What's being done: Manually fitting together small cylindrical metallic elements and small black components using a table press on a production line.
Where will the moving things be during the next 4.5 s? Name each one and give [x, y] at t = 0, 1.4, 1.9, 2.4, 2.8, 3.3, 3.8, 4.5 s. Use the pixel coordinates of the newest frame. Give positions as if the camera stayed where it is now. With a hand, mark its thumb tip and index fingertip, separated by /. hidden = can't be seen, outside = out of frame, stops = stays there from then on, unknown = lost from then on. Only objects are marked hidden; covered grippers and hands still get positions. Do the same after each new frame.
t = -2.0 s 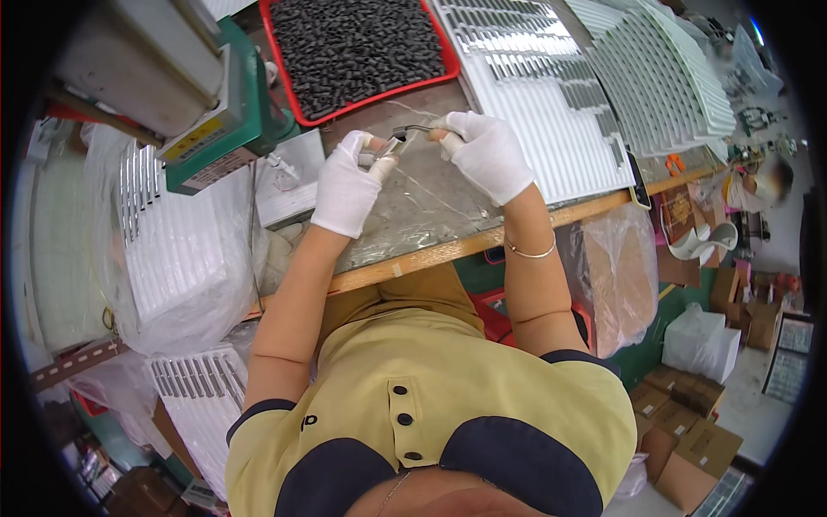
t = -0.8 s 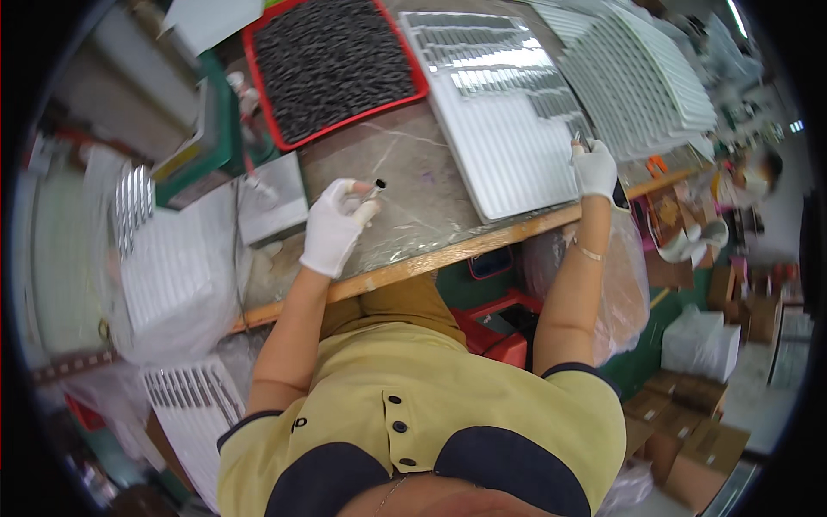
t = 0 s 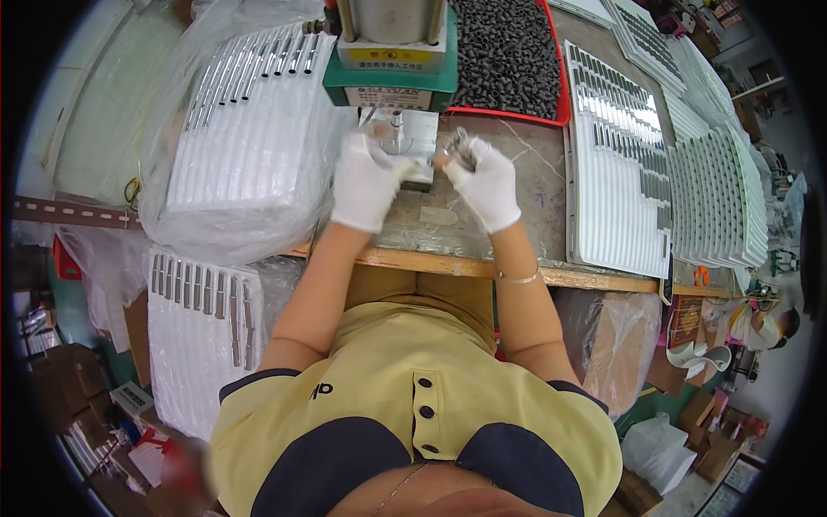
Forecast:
curved metal tweezers: [463, 142] [470, 174] [516, 159] [558, 142] [543, 133] [538, 130] [549, 194] hidden
shiny metal tube: [397, 128] [427, 198] [460, 216] hidden hidden hidden hidden hidden
short metal sleeve: [455, 154] [440, 187] [467, 215] hidden hidden hidden hidden hidden
shiny metal tube: hidden hidden hidden hidden [200, 102] [339, 146] [500, 178] [483, 192]
small black insert: hidden hidden hidden hidden hidden [517, 112] [523, 182] [491, 189]
bunch of shiny metal tubes: hidden hidden hidden hidden [207, 105] [325, 149] [491, 174] [469, 190]
left hand: [414, 165]/[391, 134] [431, 209]/[417, 197] [464, 217]/[456, 219] [202, 123]/[199, 112] [211, 114]/[201, 116] [352, 157]/[356, 137] [497, 189]/[497, 172] [488, 203]/[481, 193]
right hand: [437, 164]/[450, 152] [449, 180]/[454, 170] [524, 160]/[501, 163] [554, 155]/[546, 143] [545, 135]/[546, 138] [546, 137]/[542, 139] [561, 206]/[558, 202] [664, 241]/[668, 247]

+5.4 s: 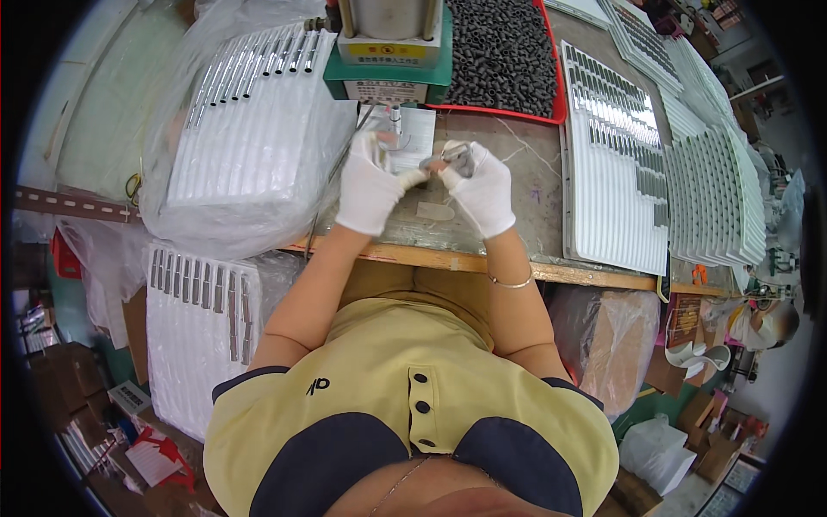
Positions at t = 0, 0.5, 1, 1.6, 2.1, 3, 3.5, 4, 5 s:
curved metal tweezers: [461, 151] [414, 117] [461, 168] [529, 170] [518, 161] [516, 120] [521, 114] [522, 150] hidden
shiny metal tube: [397, 123] [406, 154] [415, 188] [433, 192] [453, 212] hidden hidden hidden hidden
short metal sleeve: [452, 154] [408, 125] [425, 180] [442, 171] [468, 206] hidden hidden hidden hidden
bunch of shiny metal tubes: [380, 154] [329, 123] [399, 189] [416, 183] [437, 190] [177, 112] [422, 183] [451, 142] [447, 173]
shiny metal tube: hidden hidden hidden hidden hidden [189, 107] [435, 204] [469, 147] [470, 177]
small black insert: hidden hidden hidden hidden hidden hidden hidden [483, 143] [480, 172]
left hand: [431, 167]/[407, 141] [347, 124]/[345, 125] [424, 206]/[418, 197] [436, 188]/[435, 192] [452, 220]/[445, 199] [193, 108]/[193, 115] [427, 218]/[433, 199] [470, 161]/[466, 146] [467, 196]/[463, 182]
right hand: [431, 167]/[443, 154] [392, 134]/[406, 121] [433, 173]/[428, 167] [537, 166]/[515, 150] [530, 153]/[507, 146] [518, 122]/[523, 120] [519, 117]/[524, 117] [530, 164]/[529, 152] [635, 187]/[643, 193]

